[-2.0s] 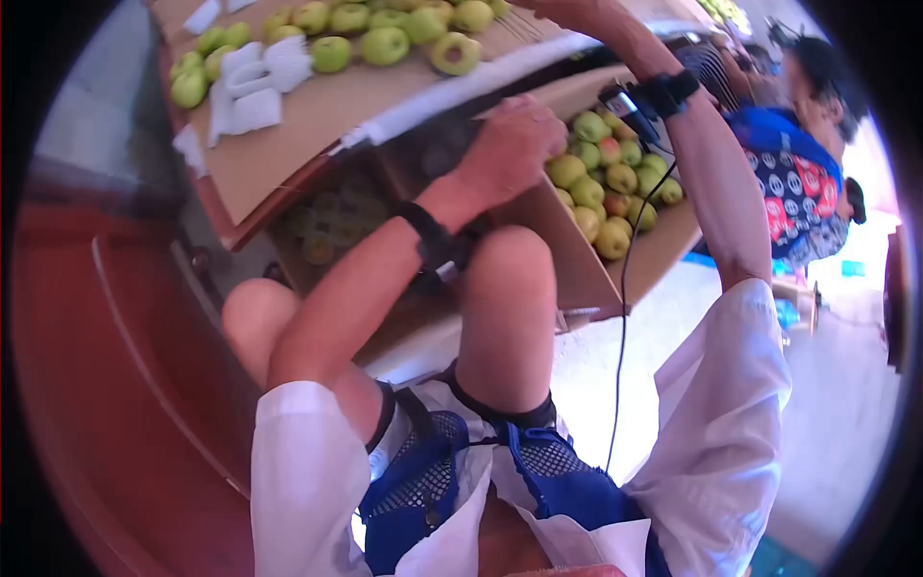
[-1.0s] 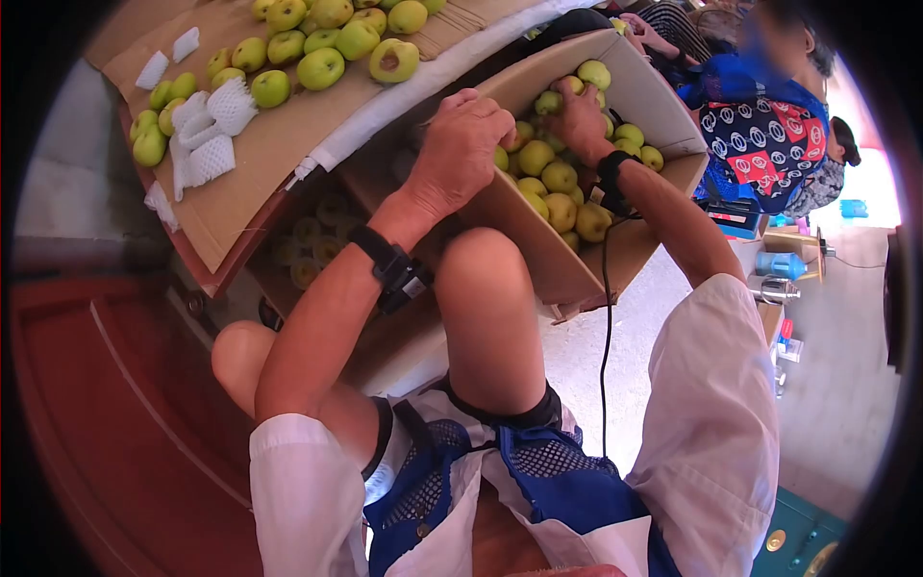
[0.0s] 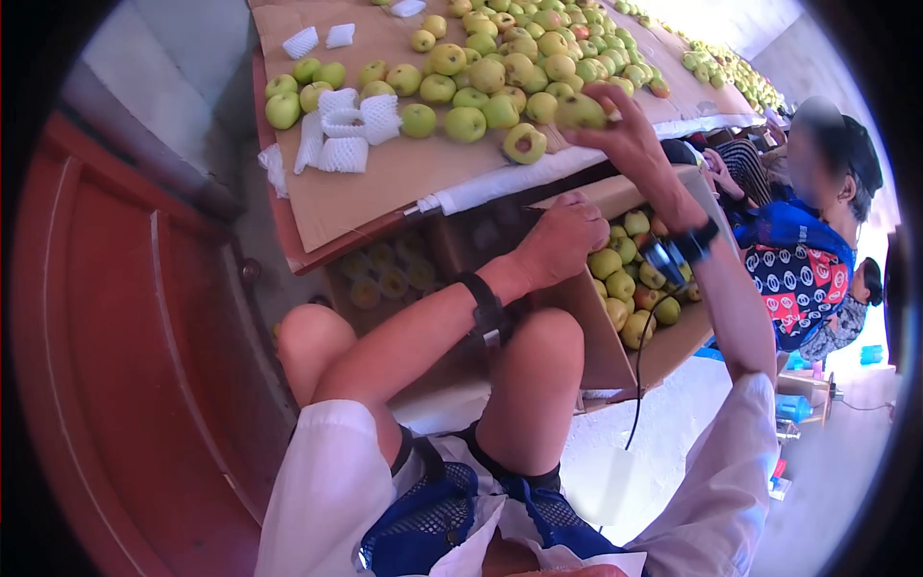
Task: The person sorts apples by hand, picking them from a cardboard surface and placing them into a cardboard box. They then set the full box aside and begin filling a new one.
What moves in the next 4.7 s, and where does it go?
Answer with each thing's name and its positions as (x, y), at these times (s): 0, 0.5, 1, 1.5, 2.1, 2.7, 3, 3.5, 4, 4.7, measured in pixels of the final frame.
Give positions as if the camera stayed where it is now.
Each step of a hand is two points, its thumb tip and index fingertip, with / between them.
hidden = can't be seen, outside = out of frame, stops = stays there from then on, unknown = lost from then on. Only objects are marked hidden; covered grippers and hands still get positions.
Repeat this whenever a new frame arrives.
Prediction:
open cardboard box of apples: (635, 277) (613, 276) (639, 276) (636, 274) (640, 274) (637, 271) (632, 271) (630, 273) (623, 274) (637, 291)
handful of green apples: (583, 111) (527, 26) hidden hidden hidden hidden hidden hidden hidden hidden
handful of green and red-blushed apples: hidden hidden (669, 202) (669, 205) (676, 206) (676, 205) (684, 204) (588, 87) hidden hidden
right hand: (568, 133)/(580, 96) (515, 33)/(523, 2) (670, 211)/(673, 206) (644, 212)/(657, 219) (664, 215)/(681, 204) (696, 188)/(675, 189) (703, 183)/(680, 184) (601, 56)/(576, 69) (577, 9)/(571, 7) (633, 263)/(622, 228)

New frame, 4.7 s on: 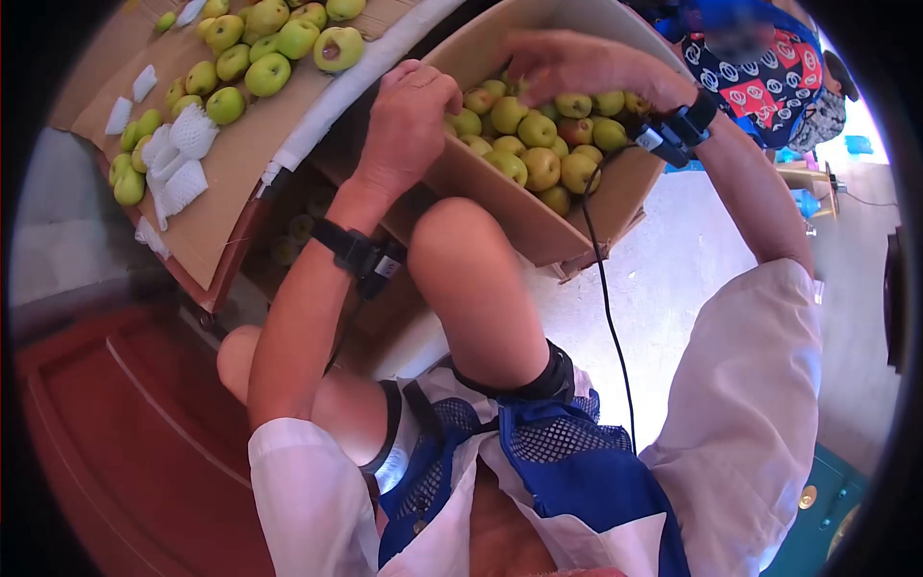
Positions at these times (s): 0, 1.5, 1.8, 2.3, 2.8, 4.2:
open cardboard box of apples: (541, 133) (533, 105) (530, 106) (521, 110) (525, 120) (513, 108)
right hand: (525, 102)/(494, 69) (485, 150)/(465, 129) (474, 160)/(474, 146) (475, 161)/(479, 147) (518, 62)/(507, 44) outside

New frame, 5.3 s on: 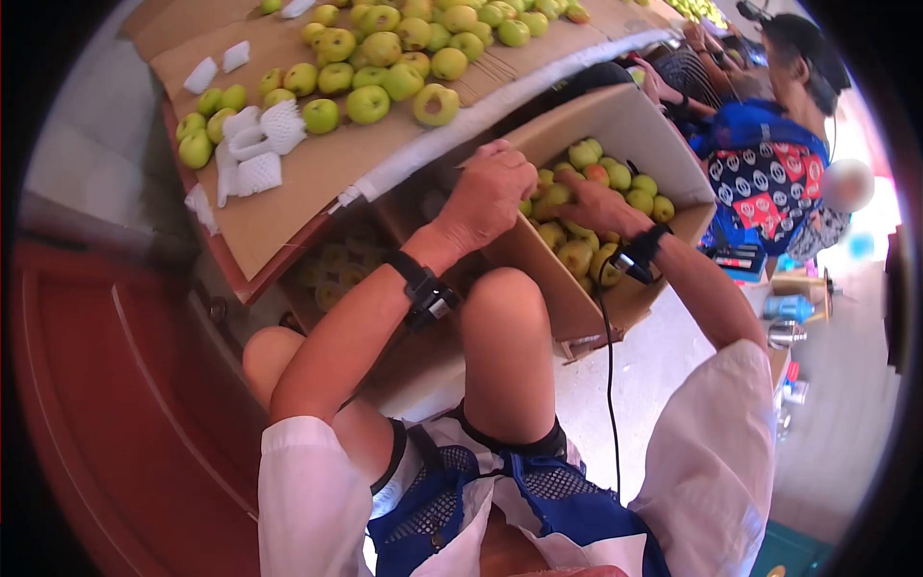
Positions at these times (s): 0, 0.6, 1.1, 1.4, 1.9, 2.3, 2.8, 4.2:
open cardboard box of apples: (588, 211) (584, 216) (576, 212) (580, 220) (588, 216) (593, 206) (584, 211) (575, 225)
handful of green apples: (552, 198) (490, 47) hidden hidden hidden hidden hidden hidden
handful of green apples: hidden hidden hidden hidden (583, 156) (586, 154) (586, 154) (355, 62)
right hand: (558, 210)/(559, 178) (478, 19)/(470, 33) outside (567, 67)/(558, 69) (589, 202)/(577, 169) (564, 204)/(572, 168) (577, 176)/(588, 138) (340, 88)/(353, 59)

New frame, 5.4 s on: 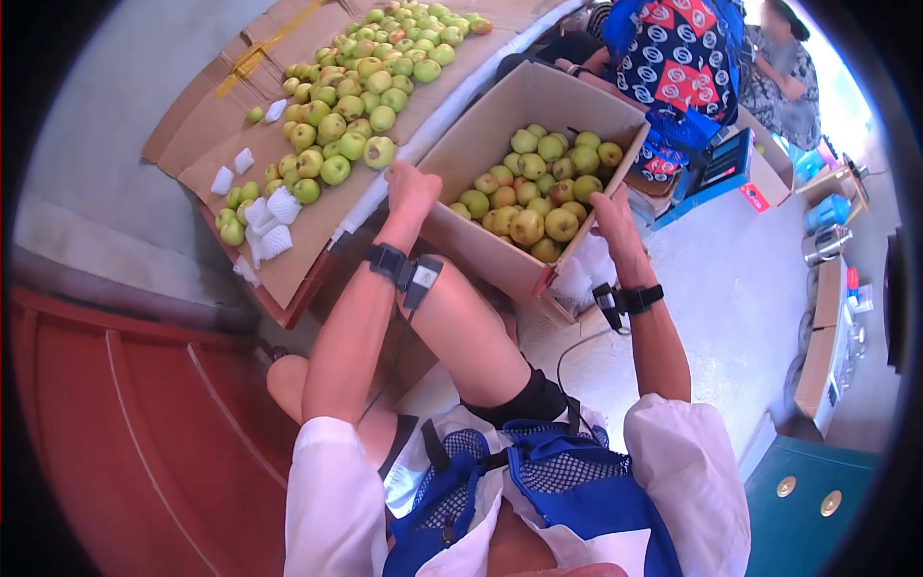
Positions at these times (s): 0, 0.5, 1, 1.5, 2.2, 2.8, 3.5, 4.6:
open cardboard box of apples: (526, 180) (542, 193) (529, 193) (513, 195) (492, 181) (444, 143) (364, 218) (349, 221)
left hand: (426, 177)/(402, 165) (425, 193)/(415, 179) (409, 197)/(405, 186) (420, 193)/(407, 181) (425, 181)/(415, 167) (250, 324)/(225, 267) outside (286, 351)/(248, 306)
right hand: (592, 194)/(606, 179) (585, 203)/(598, 191) (566, 212)/(596, 196) (572, 218)/(591, 198) (569, 221)/(590, 206) (575, 218)/(596, 208) (578, 217)/(589, 211) (595, 211)/(602, 222)

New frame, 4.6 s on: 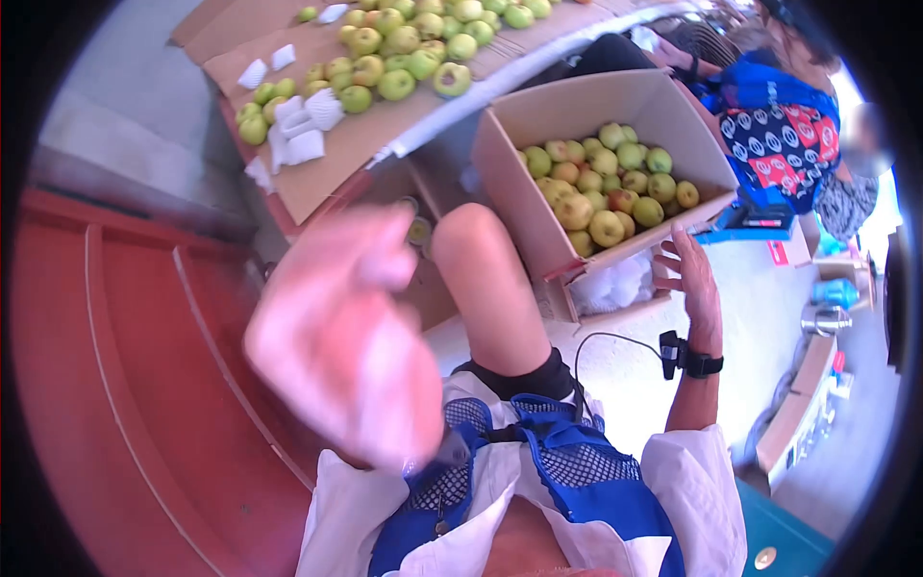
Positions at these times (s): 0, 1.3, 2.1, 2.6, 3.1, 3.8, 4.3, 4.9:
handful of yellow-green apples: hidden hidden (558, 177) (615, 160) (625, 180) (611, 146) (373, 62) (305, 42)
left hand: (408, 344)/(337, 248) (567, 225)/(519, 189) (566, 226)/(518, 191) (565, 225)/(517, 192) (565, 226)/(517, 189) (572, 223)/(521, 190) (393, 154)/(383, 137) (335, 187)/(326, 168)
right hand: (678, 225)/(669, 233) (547, 234)/(527, 214) (552, 206)/(543, 174) (607, 149)/(590, 125) (627, 173)/(619, 144) (612, 134)/(595, 106) (343, 61)/(358, 45) (305, 55)/(306, 32)

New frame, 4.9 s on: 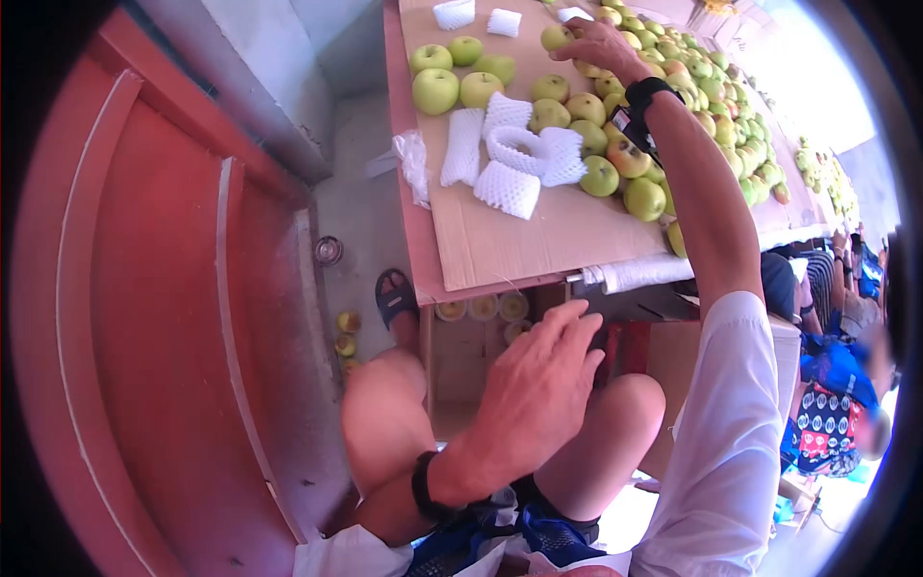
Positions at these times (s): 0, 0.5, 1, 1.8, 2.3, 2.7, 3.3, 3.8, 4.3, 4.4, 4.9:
left hand: (594, 359)/(594, 318) (574, 365)/(572, 328) (597, 368)/(592, 342) (682, 418)/(713, 402) (682, 417)/(705, 407) (681, 417)/(703, 408) (685, 420)/(703, 409) stops
right hand: (554, 56)/(565, 28) (563, 50)/(564, 32) (759, 249)/(743, 215) (683, 374)/(688, 331) (674, 357)/(690, 326) (687, 369)/(697, 340) (655, 379)/(662, 343) (652, 394)/(652, 371) (657, 407)/(657, 384) (656, 410)/(658, 382) (658, 415)/(669, 365)

